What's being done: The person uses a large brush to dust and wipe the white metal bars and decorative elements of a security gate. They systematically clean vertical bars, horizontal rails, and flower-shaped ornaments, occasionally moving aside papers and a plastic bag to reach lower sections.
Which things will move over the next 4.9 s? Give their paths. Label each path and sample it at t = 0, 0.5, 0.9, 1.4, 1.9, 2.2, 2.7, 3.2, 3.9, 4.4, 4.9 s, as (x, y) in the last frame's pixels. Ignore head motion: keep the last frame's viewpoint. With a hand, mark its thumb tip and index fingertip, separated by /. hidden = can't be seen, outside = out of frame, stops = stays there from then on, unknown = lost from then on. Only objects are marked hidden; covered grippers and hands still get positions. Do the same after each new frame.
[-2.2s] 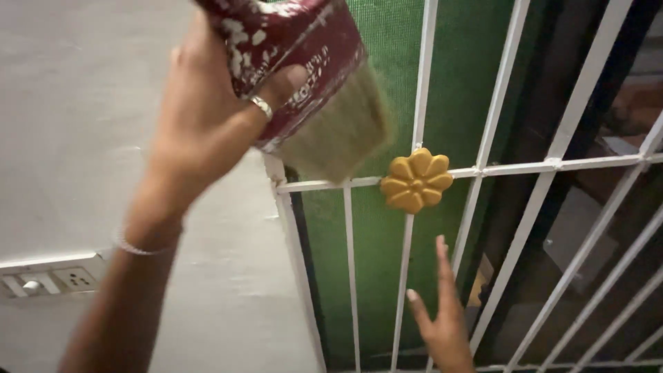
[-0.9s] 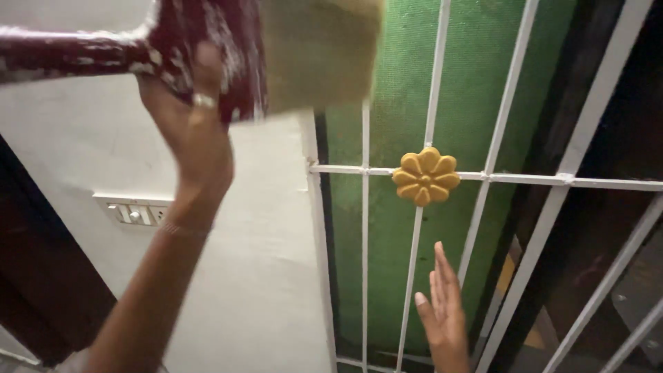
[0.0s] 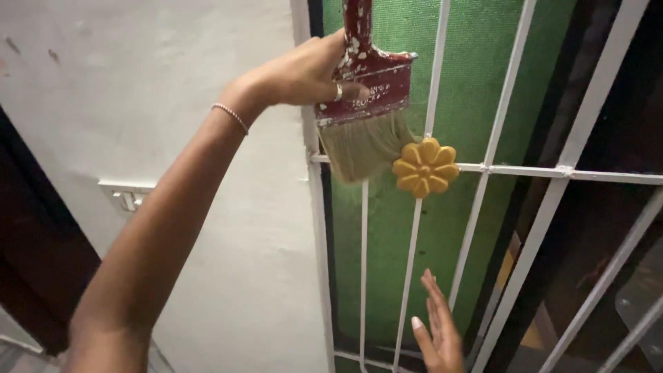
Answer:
large paintbrush with maroon handle: (365, 83) (330, 165) (415, 245) (597, 206) (573, 124) (574, 118) (548, 81) (650, 22) (561, 100) (510, 57) (633, 34)
left hand: (360, 100)/(358, 55) (326, 177)/(323, 141) (416, 242)/(426, 213) (373, 83)/(374, 61) (379, 112)/(380, 83) (375, 114)/(381, 88) (373, 110)/(380, 89) (373, 117)/(385, 92) (371, 121)/(382, 97) (373, 121)/(384, 97) (369, 126)/(381, 101)
right hand: (418, 320)/(425, 282) (459, 295)/(466, 247) (412, 267)/(408, 212) (567, 224)/(595, 190) (536, 133)/(601, 109) (545, 141)/(563, 110) (554, 112)/(558, 71) (637, 17)/(655, 2) (543, 127)/(564, 98) (532, 75)/(575, 39) (608, 49)/(626, 11)

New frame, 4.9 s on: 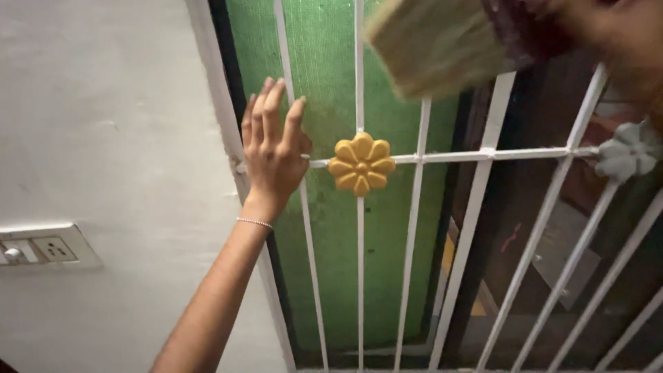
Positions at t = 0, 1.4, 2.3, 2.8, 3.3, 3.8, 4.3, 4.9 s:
large paintbrush with maroon handle: (528, 21) (498, 294) (549, 182) (625, 147) (628, 134) (603, 150) outside outside
left hand: (290, 127)/(298, 98) (469, 324)/(466, 265) (577, 209)/(547, 175) (659, 160)/(626, 142) (639, 157)/(611, 145) (611, 172)/(575, 142) outside (568, 114)/(574, 76)
right hand: (507, 39)/outside (518, 320)/(508, 294) outside outside outside (658, 200)/(649, 168) outside outside

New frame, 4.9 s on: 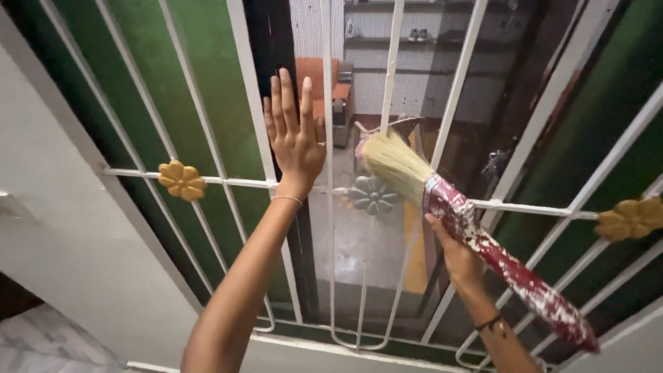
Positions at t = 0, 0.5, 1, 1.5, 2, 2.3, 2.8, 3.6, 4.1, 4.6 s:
large paintbrush with maroon handle: (456, 212) (482, 214) (551, 174) (477, 188) (494, 176) (566, 151) outside (578, 312) (539, 204) (572, 200)
left hand: (316, 111)/(305, 78) (315, 111)/(303, 82) (313, 111)/(304, 83) (311, 113)/(299, 84) (310, 117)/(299, 87) (311, 115)/(300, 85) (335, 155)/(329, 131) (583, 339)/(576, 315) (547, 235)/(521, 215) (576, 220)/(546, 202)
right hand: (430, 218)/(442, 209) (468, 237)/(477, 232) (500, 191)/(524, 173) (465, 216)/(483, 206) (506, 205)/(513, 186) (563, 188)/(568, 159) outside (621, 324)/(626, 280) outside outside

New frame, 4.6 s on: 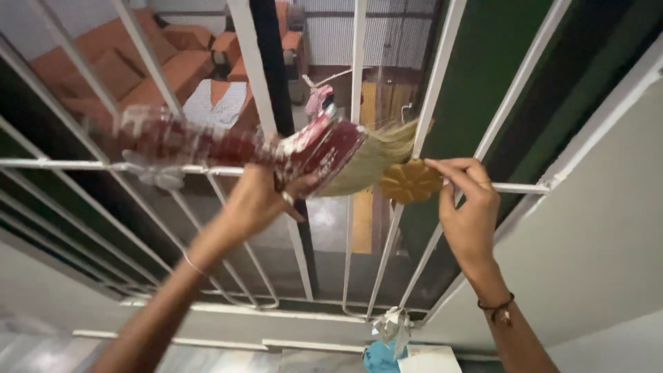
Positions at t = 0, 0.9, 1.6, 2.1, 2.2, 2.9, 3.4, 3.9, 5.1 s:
large paintbrush with maroon handle: (316, 155) (321, 162) (336, 132) (346, 167) (388, 208) (592, 183) (538, 172) (526, 179) (580, 154)
left hand: (311, 175)/(298, 158) (322, 178)/(319, 165) (327, 152)/(315, 142) (344, 194)/(336, 166) (368, 230)/(378, 196) (315, 113)/(316, 80) (304, 110)/(311, 80) (299, 112)/(304, 81) (304, 118)/(311, 88)
right hand: (446, 180)/(430, 158) (456, 186)/(436, 161) (465, 179)/(445, 157) (444, 230)/(454, 157) (430, 257)/(431, 192) (571, 205)/(605, 186) (519, 188)/(538, 169) (526, 198)/(549, 189) (562, 171)/(587, 142)

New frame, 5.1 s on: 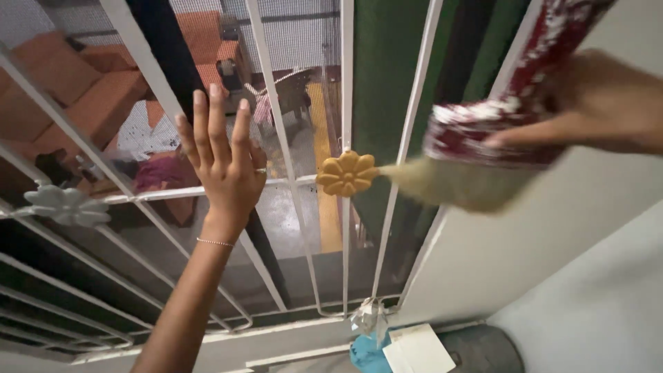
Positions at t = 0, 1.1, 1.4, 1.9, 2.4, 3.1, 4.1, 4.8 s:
large paintbrush with maroon handle: (502, 126) (589, 107) (489, 139) (495, 223) outside (641, 193) (584, 169) (588, 218)
left hand: (243, 135)/(244, 103) (243, 138)/(249, 108) (237, 145)/(245, 113) (235, 139)/(244, 110) (247, 140)/(259, 114) (260, 146)/(271, 125) (268, 155)/(273, 140) (267, 156)/(271, 141)
right hand: (492, 144)/(505, 114) (583, 140)/(599, 103) (473, 159)/(503, 140) (476, 229)/(467, 209) outside (614, 205)/(653, 197) (557, 199)/(569, 174) (538, 228)/(559, 230)

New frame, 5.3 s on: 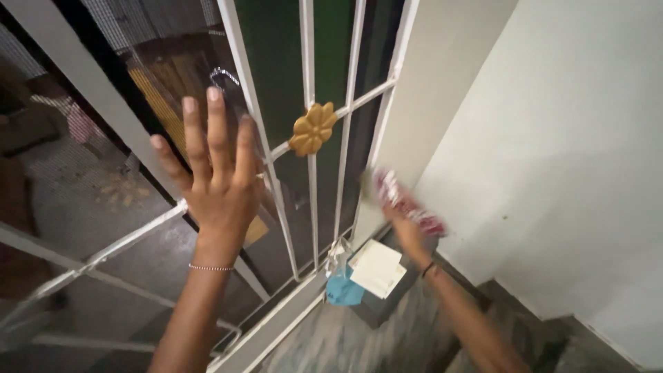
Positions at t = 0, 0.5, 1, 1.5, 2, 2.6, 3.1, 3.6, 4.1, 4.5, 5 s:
large paintbrush with maroon handle: (394, 194) (374, 231) (417, 189) (388, 310) (344, 289) (372, 296) (352, 286) (339, 276) (307, 339) (357, 265) (308, 288)
white papers: (377, 269) (377, 269) (377, 269) (377, 269) (377, 269) (377, 269) (377, 269) (377, 269) (377, 269) (383, 234) (394, 231)
blue plastic bag: (343, 288) (343, 288) (343, 288) (343, 288) (343, 288) (343, 288) (343, 288) (343, 288) (343, 288) (350, 273) (358, 256)
left hand: (238, 142)/(241, 125) (212, 156)/(218, 137) (208, 158)/(208, 129) (188, 164)/(194, 125) (188, 155)/(187, 113) (367, 307)/(367, 307) (361, 305)/(353, 298) (365, 293)/(359, 288) (340, 319)/(350, 318) (367, 283)/(375, 287) (334, 313)/(310, 309)
right hand: (396, 213)/(388, 197) (371, 244)/(383, 249) (409, 203)/(403, 193) (385, 291)/(388, 291) (349, 292)/(346, 288) (376, 303)/(366, 283) (363, 301)/(346, 283) (402, 279)/(392, 254) (412, 271)/(406, 247) (396, 231)/(388, 219) (369, 248)/(359, 241)

